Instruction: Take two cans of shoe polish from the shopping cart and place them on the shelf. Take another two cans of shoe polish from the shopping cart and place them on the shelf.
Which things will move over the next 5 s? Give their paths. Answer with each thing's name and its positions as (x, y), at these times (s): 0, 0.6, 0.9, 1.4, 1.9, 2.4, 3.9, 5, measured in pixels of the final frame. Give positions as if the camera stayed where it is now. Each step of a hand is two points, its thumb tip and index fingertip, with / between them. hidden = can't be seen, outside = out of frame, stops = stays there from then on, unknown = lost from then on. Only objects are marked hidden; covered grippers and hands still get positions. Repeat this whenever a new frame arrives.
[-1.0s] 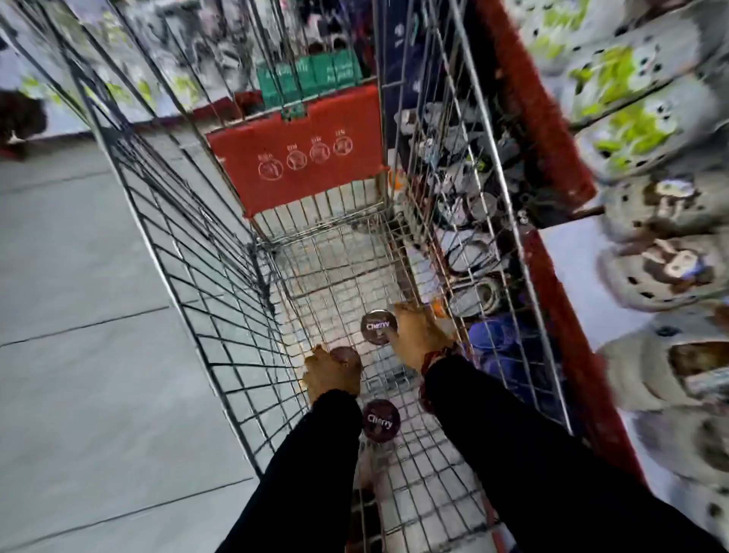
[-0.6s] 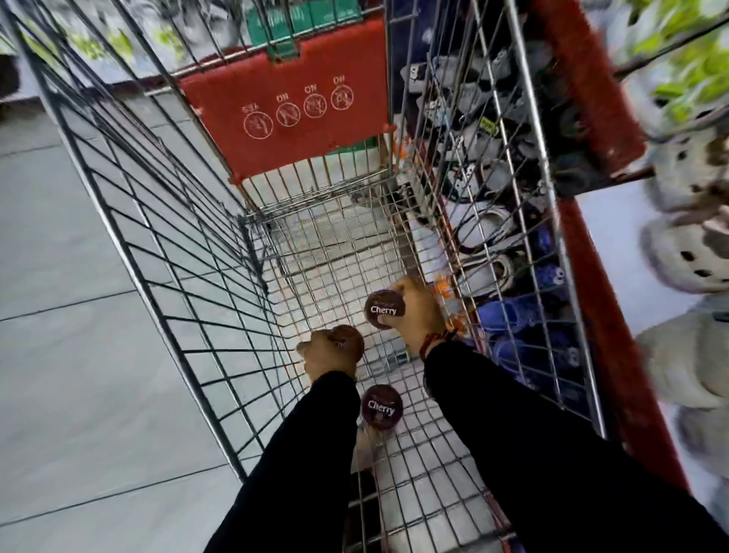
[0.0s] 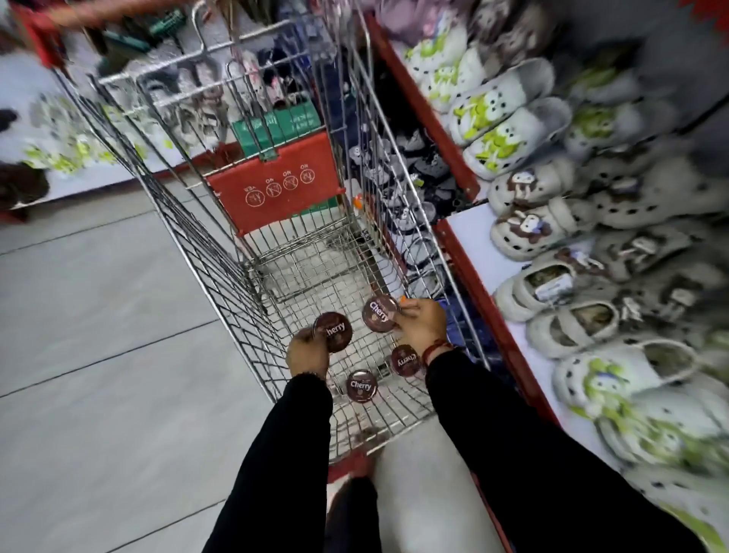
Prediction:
round maroon Cherry shoe polish tin: (333, 332) (487, 341) outside hidden hidden hidden hidden hidden
round maroon Cherry shoe polish tin: (380, 314) (596, 316) outside hidden hidden hidden hidden hidden
left hand: (322, 330)/(320, 334) (460, 347)/(459, 321) outside unknown
right hand: (387, 319)/(397, 310) (689, 397)/(696, 369) outside unknown

